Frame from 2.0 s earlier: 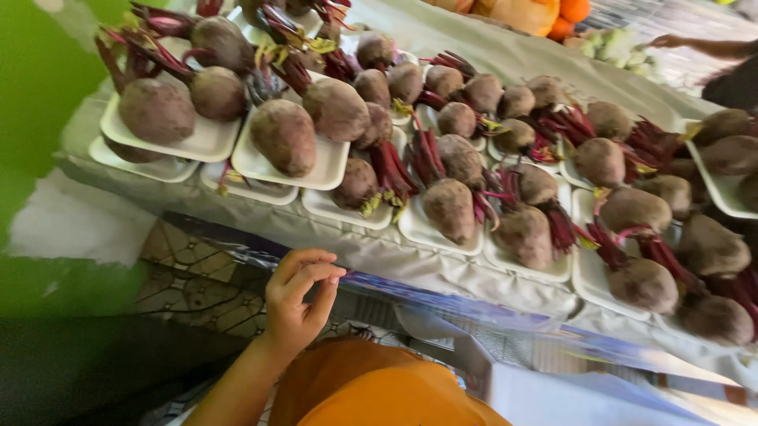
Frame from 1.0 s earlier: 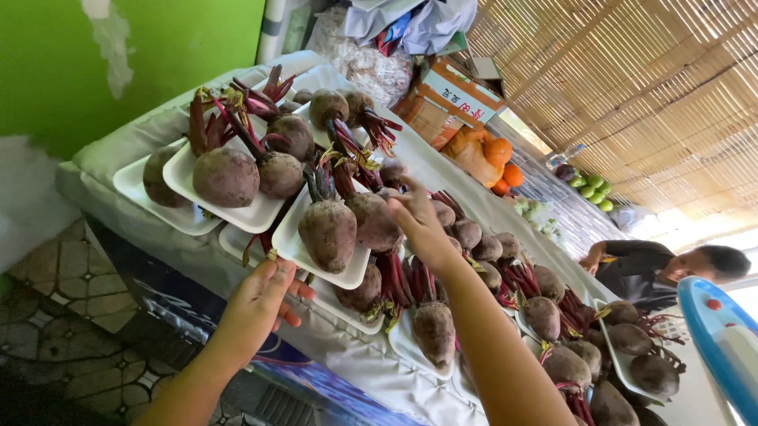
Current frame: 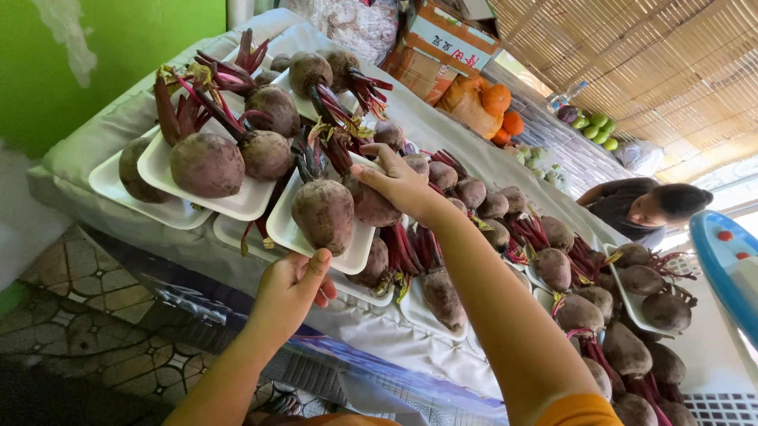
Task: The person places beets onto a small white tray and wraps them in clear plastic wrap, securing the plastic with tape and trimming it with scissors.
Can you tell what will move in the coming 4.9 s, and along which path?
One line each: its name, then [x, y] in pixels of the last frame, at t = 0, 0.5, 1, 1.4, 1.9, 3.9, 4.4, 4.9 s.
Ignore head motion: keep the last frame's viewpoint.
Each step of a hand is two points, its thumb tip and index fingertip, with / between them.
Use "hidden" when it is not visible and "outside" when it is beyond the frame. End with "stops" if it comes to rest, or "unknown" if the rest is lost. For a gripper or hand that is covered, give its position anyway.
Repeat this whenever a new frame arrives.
small white foam tray: [326, 213] [341, 257] outside outside outside stops
beet with short dark stems: [323, 214] [322, 278] outside outside outside stops
beet with long red stems: [373, 199] [395, 253] outside outside outside stops
left hand: [329, 252]/[334, 274] [309, 328]/[318, 350] unknown
right hand: [351, 165]/[357, 148] [392, 229]/[403, 192] outside outside outside outside unknown

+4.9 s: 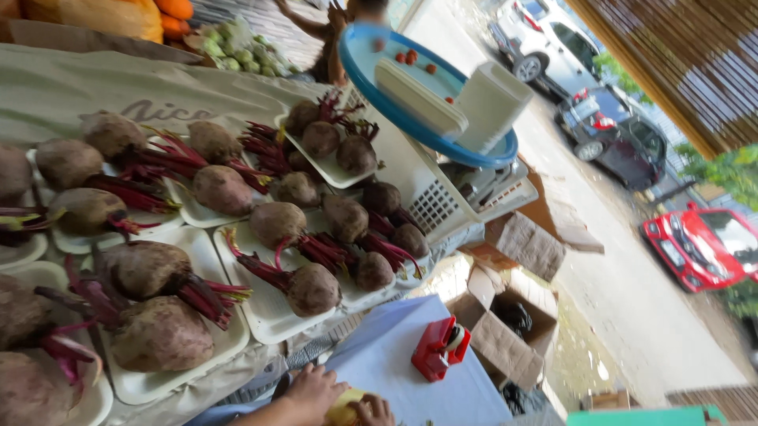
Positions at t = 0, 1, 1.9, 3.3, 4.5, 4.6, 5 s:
yellow roll of plastic wrap: [347, 409] outside outside outside outside stops
left hand: [331, 423]/[349, 383] outside/[303, 378] outside [367, 391]/[360, 404] [365, 395]/[356, 405] stops
right hand: [347, 416]/[349, 402] outside/[388, 404] [375, 423]/[373, 423] outside outside outside outside

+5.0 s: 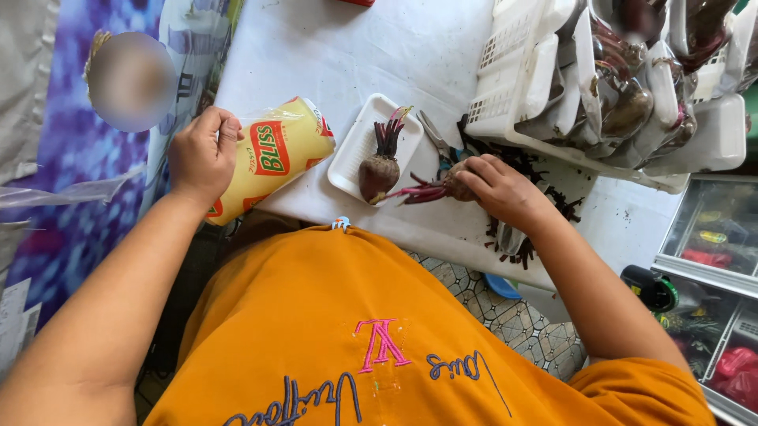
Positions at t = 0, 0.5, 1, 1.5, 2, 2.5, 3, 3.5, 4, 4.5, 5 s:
beet with short dark stems: [378, 176] [378, 176] [378, 176] [378, 176] [360, 160] [355, 163] [357, 169] stops
beet with long red stems: [464, 180] [411, 159] [403, 137] stops
left hand: [232, 115]/[234, 132] [236, 122]/[235, 136] [242, 132]/[238, 141] [239, 130]/[239, 143] [239, 128]/[236, 138] [243, 133]/[239, 140] [242, 131]/[240, 140] [238, 125]/[240, 138] [236, 122]/[237, 137] [242, 122]/[237, 133] [235, 115]/[233, 118]
right hand: [470, 184]/[458, 169] [415, 155]/[397, 156] [409, 137]/[385, 136] [408, 143]/[387, 144] [352, 175]/[335, 180] [345, 170]/[345, 172] [422, 129]/[445, 128] [393, 135]/[414, 131] [389, 137]/[415, 128] [390, 124]/[406, 137] [402, 130]/[413, 124]

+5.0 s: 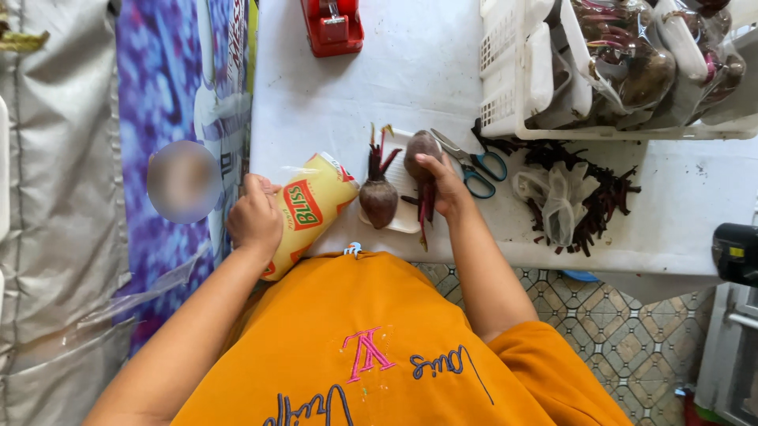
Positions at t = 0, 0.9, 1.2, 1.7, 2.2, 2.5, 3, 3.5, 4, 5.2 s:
small white foam tray: [398, 181] [450, 204] [422, 215] [408, 205] [405, 198] [409, 201] [404, 179] [410, 182] [415, 171] [396, 154]
beet with short dark stems: [378, 202] [466, 222] [443, 230] [424, 215] [420, 203] [416, 205] [401, 185] [407, 187] [411, 175] [404, 158]
beet with long red stems: [423, 155] [475, 167] [442, 174] [416, 161] [412, 148] [412, 152] [406, 141] [413, 135] [418, 126] [395, 109]
yellow roll of plastic wrap: [302, 211] [371, 163] [371, 166] [372, 163] [371, 169] [375, 169] [379, 149] [373, 143] stops
left hand: [266, 187]/[266, 189] [371, 108]/[376, 118] [374, 96]/[371, 109] [396, 72]/[418, 91] [370, 115]/[449, 86] [383, 103]/[459, 79] [474, 220]/[468, 223] [446, 242]/[437, 251] [434, 220]/[440, 238] [422, 211]/[426, 227]
right hand: [416, 155]/[427, 144] [486, 173]/[464, 165] [449, 185]/[423, 171] [418, 167]/[403, 169] [414, 150]/[397, 153] [410, 153]/[397, 160] [402, 142]/[390, 138] [399, 139]/[390, 132] [451, 129]/[439, 125] [460, 193]/[450, 195]

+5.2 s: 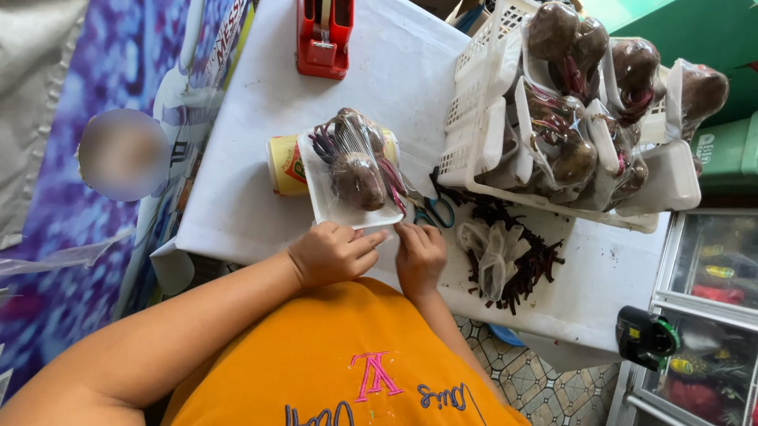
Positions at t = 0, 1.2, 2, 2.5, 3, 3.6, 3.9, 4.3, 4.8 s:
small white foam tray: [351, 175] [349, 164] [345, 182] [345, 200] [370, 209] [377, 172] [362, 147] [332, 121] [324, 119]
beet with short dark stems: [358, 181] [352, 168] [350, 191] [347, 221] [375, 240] [393, 204] [364, 181] [342, 161] [336, 162]
beet with long red stems: [359, 134] [351, 122] [360, 138] [359, 166] [394, 183] [411, 137] [386, 126] [351, 104] [345, 105]
yellow roll of plastic wrap: [328, 162] [328, 162] [328, 162] [328, 162] [328, 162] [321, 204] [334, 216] [334, 216] [339, 210]
left hand: [364, 234]/[366, 251] [336, 238]/[349, 222] [318, 236]/[324, 239] [317, 250]/[326, 225] [343, 262]/[354, 235] [360, 150]/[370, 157] [309, 131]/[350, 152] [337, 186]/[326, 131] [328, 181]/[322, 133]
right hand: [405, 226]/[395, 226] [388, 202]/[386, 206] [380, 227]/[376, 213] [375, 253]/[373, 225] [394, 266]/[398, 242] [393, 229]/[397, 193] [380, 206]/[382, 179] [365, 184]/[366, 148] [391, 196]/[413, 171]

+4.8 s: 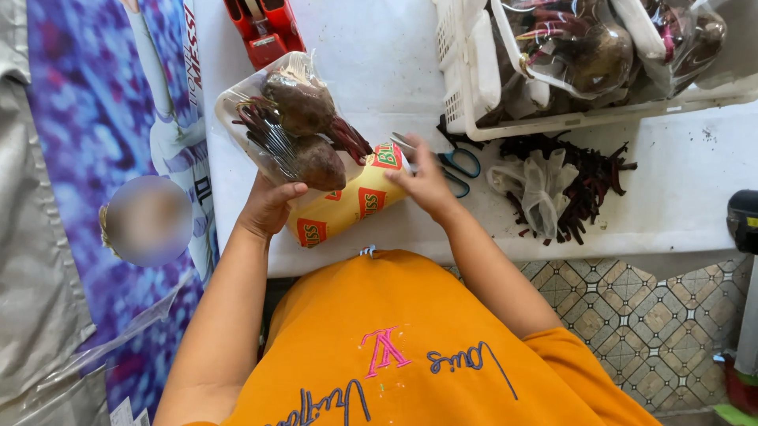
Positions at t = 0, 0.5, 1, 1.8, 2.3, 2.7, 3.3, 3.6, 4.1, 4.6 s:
small white foam tray: [284, 125] [295, 174] [305, 194] [324, 200] [325, 209] [308, 205] [307, 195] [309, 188] [297, 183] [245, 163]
beet with short dark stems: [315, 163] [323, 214] [330, 237] [338, 239] [338, 251] [326, 250] [327, 241] [328, 235] [321, 231] [277, 212]
beet with long red stems: [300, 101] [310, 154] [328, 183] [350, 178] [347, 186] [329, 182] [329, 172] [333, 165] [318, 158] [267, 127]
yellow roll of plastic wrap: [348, 199] [363, 239] stops
blue-handled scissors: [444, 162] [438, 161] [474, 188] [434, 201] [428, 200] [435, 199] [420, 202] [407, 214] [367, 226] [393, 146]
left hand: [312, 188]/[291, 138] [316, 245]/[304, 189] [324, 270]/[311, 201] [340, 271]/[327, 203] [334, 279]/[330, 226] [322, 278]/[317, 221] [324, 267]/[313, 206] [326, 262]/[315, 200] [317, 259]/[303, 196] [264, 242]/[252, 185]
right hand: [386, 176]/[404, 137] [467, 182]/[458, 157] [502, 194]/[472, 169] [460, 194]/[421, 190] [442, 200]/[412, 190] [446, 224]/[428, 187] [430, 215]/[408, 189] [405, 214]/[408, 204] [369, 214]/[353, 200] [401, 154]/[375, 142]

